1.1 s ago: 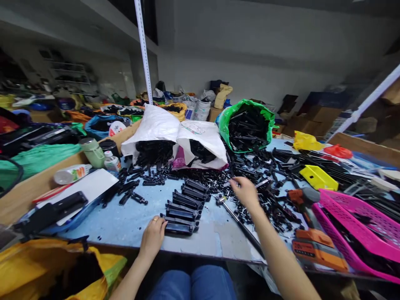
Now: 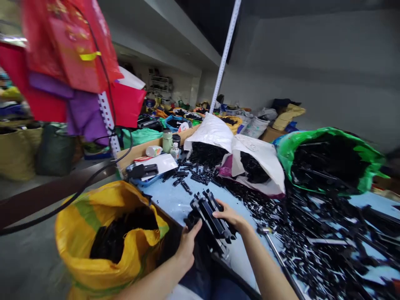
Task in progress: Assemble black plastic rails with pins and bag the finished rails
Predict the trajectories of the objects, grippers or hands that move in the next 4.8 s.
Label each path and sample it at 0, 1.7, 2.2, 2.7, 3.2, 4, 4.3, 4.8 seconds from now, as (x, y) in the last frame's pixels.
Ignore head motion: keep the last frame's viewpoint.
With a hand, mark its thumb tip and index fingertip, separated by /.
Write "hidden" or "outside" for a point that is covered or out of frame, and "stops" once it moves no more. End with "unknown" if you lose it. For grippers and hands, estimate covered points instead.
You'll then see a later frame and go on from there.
handful of short black links: (182, 181) (182, 181) (182, 181) (192, 188) (212, 200) (212, 206) stops
white sack with purple lining: (255, 165) (255, 165) (255, 165) (255, 165) (255, 165) (252, 154) stops
left hand: (200, 217)/(200, 214) (198, 168)/(191, 163) (197, 175)/(192, 169) (187, 182)/(191, 181) (223, 202)/(229, 196) (220, 164)/(216, 162) (211, 190)/(210, 189) (206, 196)/(204, 195)

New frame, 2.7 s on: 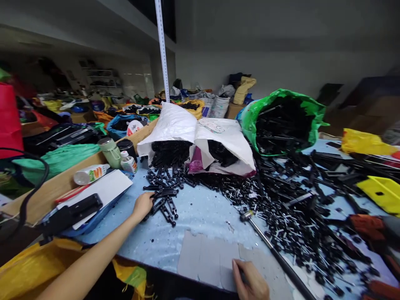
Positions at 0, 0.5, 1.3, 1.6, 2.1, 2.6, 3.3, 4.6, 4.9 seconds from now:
handful of short black links: (162, 203) (188, 210) (190, 215) stops
white sack with purple lining: (222, 148) (222, 148) (216, 142) (217, 146) stops
black plastic channel rail: hidden hidden hidden hidden (224, 210) (225, 248) (227, 245) (224, 245) (227, 258)
short black plastic link: hidden hidden hidden hidden (180, 205) (185, 219) (196, 246) (216, 248) hidden
left hand: (154, 199)/(159, 195) (200, 208)/(205, 197) (187, 163)/(183, 161) (184, 198)/(183, 197) (178, 210)/(177, 208) (207, 249)/(212, 252) (194, 250)/(194, 241) (216, 245)/(219, 229) (217, 256)/(233, 243)
right hand: (234, 265)/(229, 264) (225, 176)/(225, 173) (219, 159)/(217, 156) (217, 167)/(216, 162) (241, 228)/(240, 231) (228, 256)/(222, 239) (243, 263)/(230, 251) (220, 249)/(215, 226) (279, 200)/(276, 195)

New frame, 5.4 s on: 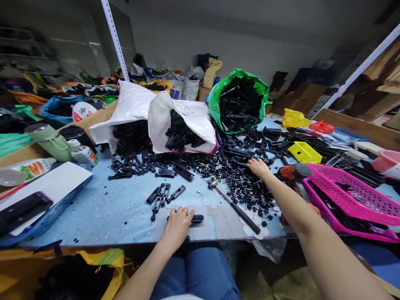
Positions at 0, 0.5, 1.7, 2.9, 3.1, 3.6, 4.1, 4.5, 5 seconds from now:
long black plastic arm: hidden (208, 231) (212, 222) (217, 224) stops
left hand: (188, 220)/(194, 212) (196, 219)/(200, 212) (203, 225)/(198, 215) (182, 193)/(183, 192) (170, 212)/(169, 210) (176, 212)/(174, 207) (198, 224)/(199, 210) (206, 229)/(204, 213) (197, 237)/(196, 219)
right hand: (251, 165)/(249, 167) (211, 236)/(215, 229) (208, 225)/(212, 220) (219, 180)/(216, 179) (222, 181)/(218, 180) (210, 211)/(207, 213) (208, 214)/(206, 216) (210, 229)/(204, 215) (230, 201)/(234, 203)

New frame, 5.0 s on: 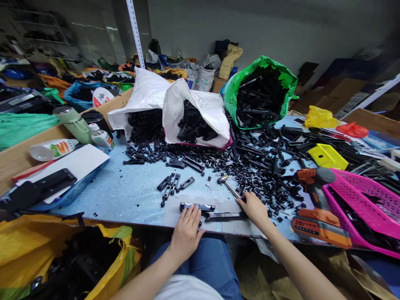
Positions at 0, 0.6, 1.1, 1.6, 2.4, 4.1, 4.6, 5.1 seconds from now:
small hammer with black grip: (238, 197) (205, 221) (233, 192) (251, 185) stops
black plastic channel rail: (198, 207) (199, 209) (200, 208) (198, 210) (219, 272) (181, 174) stops
short black plastic link: hidden hidden hidden hidden hidden (151, 191) (151, 191) (181, 196)
large yellow woven sack: (69, 258) (69, 258) (69, 258) (69, 258) (69, 258) (20, 291) (65, 246) (65, 246)
left hand: (202, 227)/(203, 211) (207, 232)/(202, 212) (199, 218)/(202, 206) (206, 211)/(197, 209) (225, 280)/(235, 243) (109, 249)/(103, 261) (111, 207)/(104, 214) (181, 199)/(182, 191)
right hand: (238, 197)/(242, 200) (210, 219)/(214, 230) (230, 196)/(232, 204) (215, 216)/(225, 213) (230, 225)/(217, 218) (218, 208)/(216, 204) (207, 201)/(208, 193) unknown

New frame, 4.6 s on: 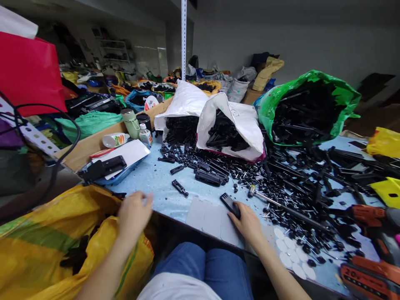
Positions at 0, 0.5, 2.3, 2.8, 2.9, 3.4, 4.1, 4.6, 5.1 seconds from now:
black plastic channel rail: (231, 206) hidden (226, 217) (227, 213) (227, 213) (224, 212) (212, 211) stops
short black plastic link: (180, 187) (205, 198) (215, 218) (215, 220) (214, 221) (214, 222) hidden hidden hidden
long black plastic arm: hidden hidden hidden hidden hidden hidden (239, 236) (237, 233) (237, 226)
left hand: (149, 193)/(143, 197) (206, 201)/(207, 195) (227, 195)/(232, 190) unknown

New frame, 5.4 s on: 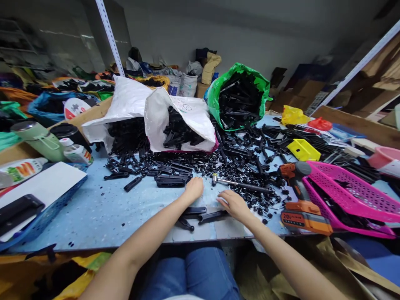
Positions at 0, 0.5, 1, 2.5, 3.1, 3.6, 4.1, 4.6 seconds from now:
black plastic channel rail: (192, 211) (192, 211) (190, 212) (192, 214) (188, 217) (194, 211) (191, 231) (193, 288)
long black plastic arm: (214, 217) (214, 217) (214, 217) (215, 217) (221, 216) (214, 217) (211, 233) hidden
left hand: (204, 187)/(204, 185) (171, 201)/(167, 211) (177, 205)/(171, 211) (205, 225)/(200, 212) (185, 224)/(185, 229) (196, 220)/(197, 209) (191, 232)/(184, 235) (173, 276)/(183, 284)
right hand: (217, 199)/(218, 199) (206, 178)/(204, 178) (208, 204)/(206, 203) (209, 224)/(201, 212) (177, 220)/(171, 213) (206, 223)/(207, 208) (210, 227)/(219, 223) outside/(224, 271)

